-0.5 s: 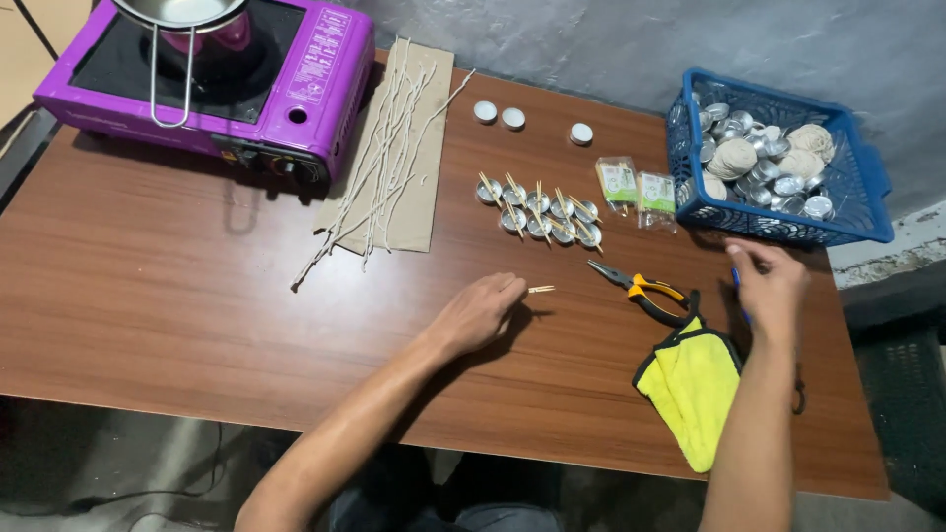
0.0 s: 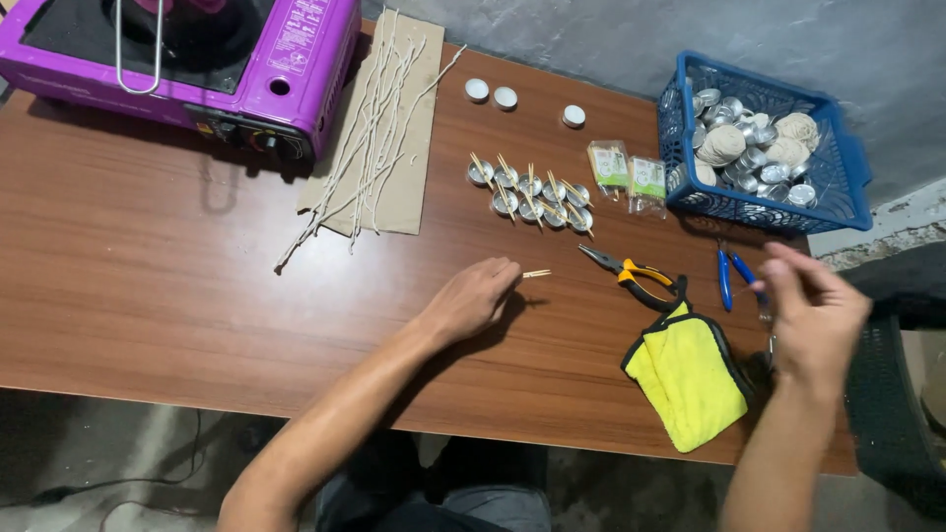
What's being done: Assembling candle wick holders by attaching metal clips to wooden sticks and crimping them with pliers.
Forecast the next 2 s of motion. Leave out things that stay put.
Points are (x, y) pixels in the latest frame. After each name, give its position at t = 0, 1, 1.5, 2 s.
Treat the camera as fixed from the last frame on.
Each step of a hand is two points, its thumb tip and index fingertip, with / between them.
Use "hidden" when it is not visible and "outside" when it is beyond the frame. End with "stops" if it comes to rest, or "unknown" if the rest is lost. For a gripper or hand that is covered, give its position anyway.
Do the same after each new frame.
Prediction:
left hand: (513, 287)/(506, 291) (522, 299)/(523, 299) stops
right hand: (768, 265)/(770, 248) (553, 293)/(549, 277) (547, 296)/(542, 278) (549, 292)/(538, 279)

